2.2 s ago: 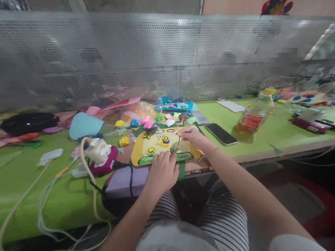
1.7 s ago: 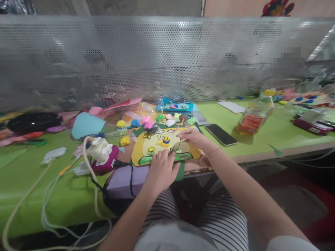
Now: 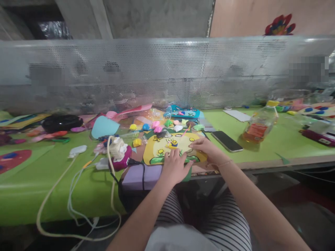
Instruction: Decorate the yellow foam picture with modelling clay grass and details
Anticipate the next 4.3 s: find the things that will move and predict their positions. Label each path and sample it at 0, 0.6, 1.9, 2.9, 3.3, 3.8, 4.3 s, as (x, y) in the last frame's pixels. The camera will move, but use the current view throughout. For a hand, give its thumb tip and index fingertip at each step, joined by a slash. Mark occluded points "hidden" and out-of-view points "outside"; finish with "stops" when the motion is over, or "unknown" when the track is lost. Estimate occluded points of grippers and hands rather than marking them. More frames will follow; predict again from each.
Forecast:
left hand: (192, 162)/(186, 155) (191, 162)/(188, 152) (192, 161)/(185, 153) (187, 157)/(185, 158) (183, 154)/(184, 156) (185, 153)/(185, 155) (185, 152)/(185, 154)
right hand: (189, 147)/(189, 148) (188, 148)/(188, 145) (195, 150)/(192, 152) (189, 152)/(188, 150) (185, 151)/(186, 150) (192, 147)/(190, 147) (188, 150)/(188, 146)

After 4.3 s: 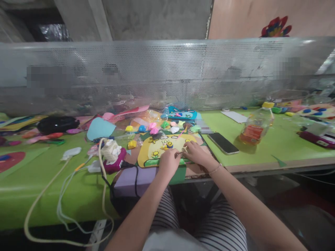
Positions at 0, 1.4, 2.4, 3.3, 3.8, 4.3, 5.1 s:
left hand: (180, 155)/(180, 157) (180, 156)/(177, 156) (175, 160)/(178, 161) (175, 159)/(176, 161) (175, 159)/(177, 161) (175, 158)/(177, 158) (173, 154)/(174, 154)
right hand: (184, 152)/(184, 148) (182, 155)/(183, 147) (181, 156)/(182, 146) (181, 154)/(181, 145) (180, 157)/(180, 145) (179, 159)/(177, 159) (179, 159)/(176, 158)

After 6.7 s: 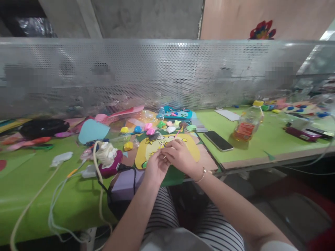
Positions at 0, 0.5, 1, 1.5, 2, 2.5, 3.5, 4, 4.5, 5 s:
pink modelling tool: hidden hidden hidden (185, 136) (184, 157) (184, 156) (184, 155) (183, 155) (185, 155) (188, 154)
right hand: (164, 152)/(162, 153) (163, 160)/(161, 160) (179, 135)/(177, 137) (187, 135)/(185, 138) (187, 157)/(186, 157) (186, 156)/(186, 156) (185, 154)/(186, 156) (184, 155)/(184, 156) (185, 155)/(185, 156) (187, 153)/(188, 155)

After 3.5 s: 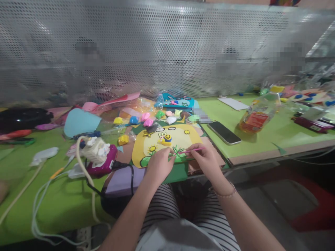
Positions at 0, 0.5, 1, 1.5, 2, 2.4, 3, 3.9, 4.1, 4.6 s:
pink modelling tool: (188, 151) (187, 151) (190, 151) (194, 150) (199, 144) (196, 136) (198, 143) stops
left hand: (173, 157)/(173, 155) (174, 155)/(174, 152) (175, 154)/(177, 154) (172, 150)/(172, 152) (172, 148)/(169, 149) (172, 146)/(169, 149) (176, 150)/(173, 154) (156, 151)/(175, 146) (159, 154)/(178, 148) (164, 164)/(183, 157)
right hand: (189, 150)/(190, 152) (188, 151)/(188, 152) (189, 151)/(189, 151) (192, 149)/(192, 151) (197, 145)/(192, 146) (193, 144)/(191, 146) (178, 154)/(171, 153) (172, 184)/(166, 159) (173, 183)/(166, 158) (179, 200)/(171, 172)

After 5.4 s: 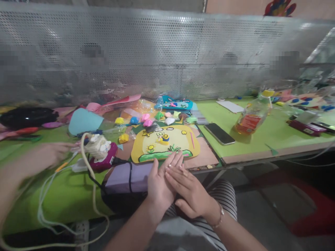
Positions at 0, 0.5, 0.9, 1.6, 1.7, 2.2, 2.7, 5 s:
left hand: (158, 158)/(174, 152) (157, 158)/(178, 151) (166, 162)/(184, 158) (164, 178)/(166, 157) (171, 194)/(169, 162) (172, 221)/(172, 168) (176, 229)/(172, 172) (156, 196)/(178, 163)
right hand: (175, 200)/(165, 173) (179, 174)/(169, 169) (186, 165)/(178, 162) (172, 185)/(167, 163) (177, 194)/(174, 166) (188, 221)/(182, 176) (190, 231)/(183, 184) (176, 207)/(172, 170)

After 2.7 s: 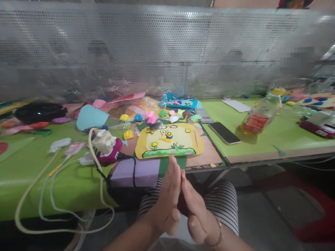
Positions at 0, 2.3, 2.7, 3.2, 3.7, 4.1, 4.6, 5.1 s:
left hand: (178, 222)/(175, 168) (159, 191)/(181, 160) (154, 110)/(171, 111) (154, 114)/(169, 114) (157, 116)/(173, 117) (154, 117)/(167, 116) (148, 116)/(166, 113) (148, 117)/(167, 114)
right hand: (192, 225)/(186, 180) (178, 202)/(175, 166) (173, 122)/(165, 115) (179, 122)/(170, 112) (176, 123)/(169, 114) (170, 130)/(163, 120) (166, 136)/(158, 124) (165, 136)/(157, 123)

